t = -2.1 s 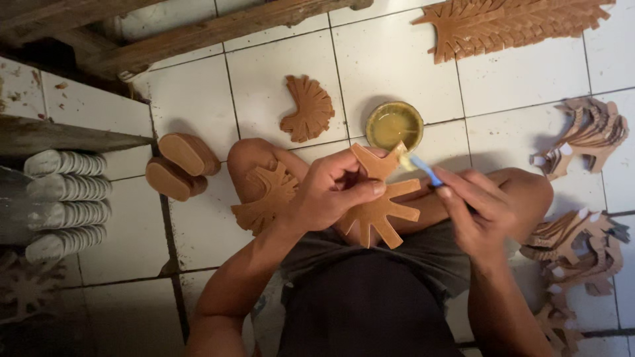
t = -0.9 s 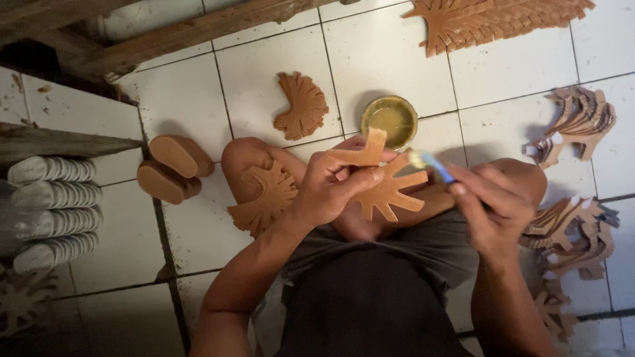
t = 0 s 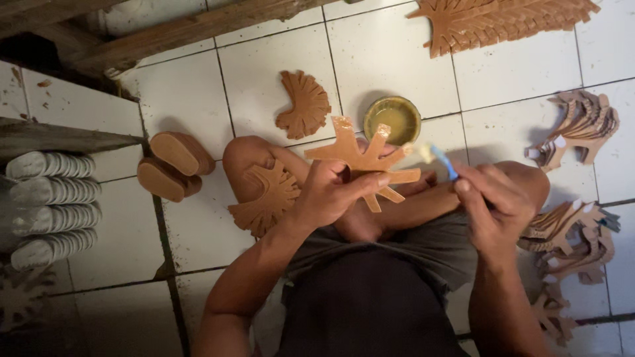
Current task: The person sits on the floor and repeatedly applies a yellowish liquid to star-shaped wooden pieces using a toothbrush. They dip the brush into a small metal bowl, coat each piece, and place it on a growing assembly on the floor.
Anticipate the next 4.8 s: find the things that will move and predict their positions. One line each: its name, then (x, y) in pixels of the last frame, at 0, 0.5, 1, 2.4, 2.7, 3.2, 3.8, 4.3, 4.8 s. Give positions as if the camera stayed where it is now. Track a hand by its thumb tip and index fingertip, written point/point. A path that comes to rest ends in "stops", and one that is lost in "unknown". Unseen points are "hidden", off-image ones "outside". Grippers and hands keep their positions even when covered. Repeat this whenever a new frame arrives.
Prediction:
blue toothbrush: (443, 161) (464, 132) (428, 151) (396, 130) (464, 132) (436, 135) (497, 134) (466, 148) (455, 150)
tan star-shaped cutout with forked arm: (364, 163) (366, 167) (356, 155) (321, 153) (323, 146) (361, 147) (352, 139) (361, 135) (358, 138)
left hand: (380, 181)/(387, 159) (382, 184)/(390, 162) (382, 157)/(376, 135) (339, 153)/(340, 138) (345, 146)/(343, 126) (381, 153)/(383, 121) (372, 142)/(361, 109) (383, 140)/(375, 108) (378, 139)/(383, 137)
right hand: (458, 176)/(459, 159) (479, 156)/(471, 161) (446, 174)/(443, 161) (397, 135)/(399, 129) (478, 149)/(477, 140) (456, 156)/(454, 139) (500, 157)/(497, 141) (470, 169)/(474, 154) (433, 163)/(431, 158)

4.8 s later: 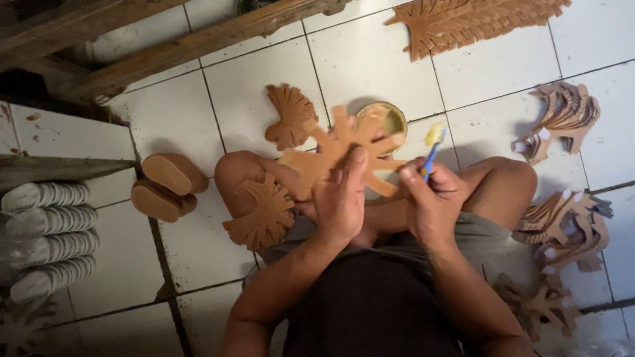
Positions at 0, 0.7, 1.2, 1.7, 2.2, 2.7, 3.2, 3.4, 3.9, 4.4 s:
blue toothbrush: (432, 156) (434, 151) (410, 156) (457, 117) (422, 137) (415, 142) (425, 126) (456, 124) (445, 119) (541, 116)
tan star-shaped cutout with forked arm: (337, 151) (325, 137) (329, 138) (332, 138) (338, 132) (322, 124) (326, 124) (326, 126) (336, 126) (378, 95)
left hand: (356, 151)/(362, 148) (345, 142)/(349, 132) (350, 144)/(355, 131) (354, 147)/(359, 133) (363, 149)/(369, 137) (344, 132)/(354, 120) (356, 134)/(366, 135) (348, 144)/(346, 130) (359, 146)/(359, 133) (382, 92)/(382, 90)
right hand: (412, 170)/(410, 164) (445, 169)/(443, 155) (422, 173)/(421, 157) (464, 150)/(458, 136) (421, 167)/(416, 146) (424, 166)/(423, 149) (438, 152)/(429, 148) (463, 150)/(459, 136) (456, 141)/(457, 131) (538, 136)/(534, 132)

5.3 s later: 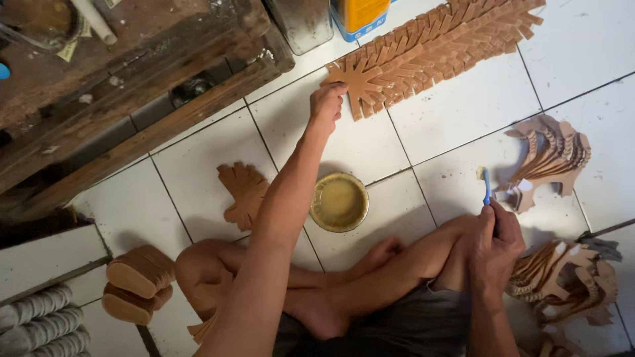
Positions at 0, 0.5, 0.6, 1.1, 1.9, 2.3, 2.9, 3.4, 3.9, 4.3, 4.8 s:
blue toothbrush: (487, 186) (483, 184) (482, 182) (481, 184) (435, 252) (335, 247) (316, 258) (321, 257) (404, 283) outside outside
tan star-shaped cutout with long arm: hidden hidden hidden hidden hidden hidden hidden (222, 236) (209, 314) outside outside
left hand: (350, 81)/(351, 80) (351, 81)/(349, 81) (351, 81)/(349, 82) (345, 85)/(346, 87) outside/(164, 350) outside outside/(189, 356) (226, 243)/(209, 233) (202, 315)/(206, 307) outside outside
right hand: (489, 210)/(488, 204) (486, 207)/(486, 202) (483, 206)/(484, 201) (484, 207)/(483, 199) (443, 286)/(442, 265) (352, 264)/(351, 251) (329, 270)/(328, 259) (333, 269)/(332, 257) (421, 302)/(414, 275) outside outside

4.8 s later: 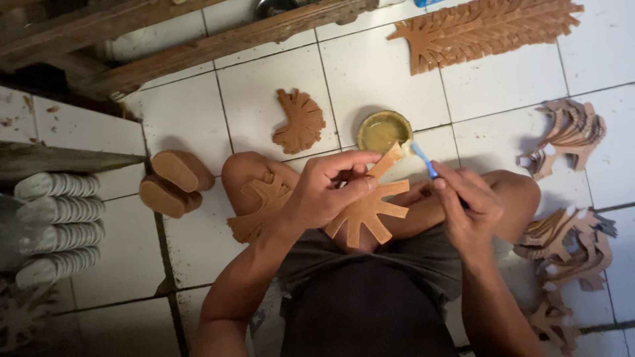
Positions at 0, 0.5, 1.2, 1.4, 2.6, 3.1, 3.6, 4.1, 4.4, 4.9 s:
blue toothbrush: (424, 159) (470, 141) (425, 156) (470, 143) (449, 174) (421, 174) (429, 185) (431, 182) (414, 176) (421, 184)
tan star-shaped cutout with long arm: (365, 202) (375, 195) (373, 202) (370, 185) (368, 188) (367, 199) (368, 202) (354, 182) stops
left hand: (371, 184)/(380, 158) (374, 189)/(378, 163) (385, 195)/(391, 171) (370, 187)/(376, 160) (370, 186)/(378, 173) (368, 186)/(377, 163) (367, 191)/(380, 168) (360, 183)/(360, 166) (359, 178)/(365, 155) (358, 181)/(359, 156)
right hand: (442, 184)/(441, 166) (473, 169)/(472, 153) (452, 180)/(452, 163) (477, 168)/(477, 153) (463, 192)/(462, 175) (438, 193)/(437, 178) (451, 199)/(451, 184) (446, 198)/(445, 184) (427, 196)/(426, 179) (438, 197)/(436, 180)

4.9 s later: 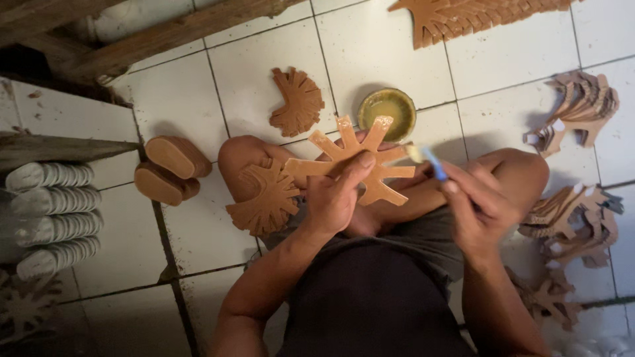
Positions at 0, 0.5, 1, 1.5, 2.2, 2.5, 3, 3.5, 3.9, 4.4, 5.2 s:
blue toothbrush: (432, 162) (421, 154) (450, 117) (399, 122) (430, 121) (445, 131) (525, 99) (544, 88) (542, 62) (536, 56) (539, 54)
tan star-shaped cutout with long arm: (360, 163) (353, 149) (318, 128) (315, 139) (345, 118) (346, 116) (342, 92) (389, 43) (412, 14) (413, 9) (415, 17)
left hand: (365, 160)/(366, 134) (352, 149)/(350, 115) (310, 140)/(329, 115) (332, 153)/(329, 138) (377, 124)/(378, 112) (377, 127)/(382, 116) (358, 99)/(360, 100) (401, 28)/(401, 30) outside outside outside
right hand: (450, 175)/(448, 157) (436, 180)/(433, 163) (458, 142)/(457, 128) (413, 135)/(411, 127) (445, 144)/(444, 127) (456, 154)/(456, 137) (526, 127)/(525, 115) (541, 111)/(537, 110) (545, 79)/(542, 79) (540, 69)/(540, 70) (544, 67)/(543, 69)

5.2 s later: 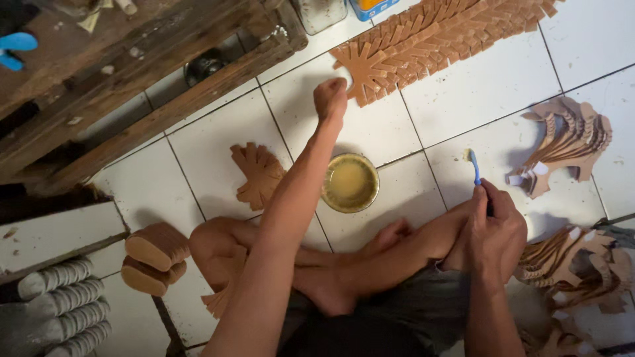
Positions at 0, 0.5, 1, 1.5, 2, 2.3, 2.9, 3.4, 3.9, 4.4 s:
blue toothbrush: (475, 167) (387, 202) (351, 220) (528, 273) (319, 319) (307, 356) (331, 352) (345, 353) (330, 325) (332, 341)
tan star-shaped cutout with forked arm: hidden hidden hidden (218, 317) outside outside outside outside outside (273, 356)
left hand: (346, 69)/(347, 75) (260, 185)/(222, 175) (240, 196)/(228, 196) (232, 327)/(202, 312) outside/(229, 351) outside outside/(276, 355) outside/(288, 349) outside/(286, 349) outside/(285, 336)
right hand: (481, 188)/(484, 181) (398, 216)/(398, 201) (372, 239)/(369, 229) (530, 317)/(524, 299) (336, 347)/(329, 325) outside outside/(339, 356) outside (357, 352)/(351, 337) outside/(349, 349)

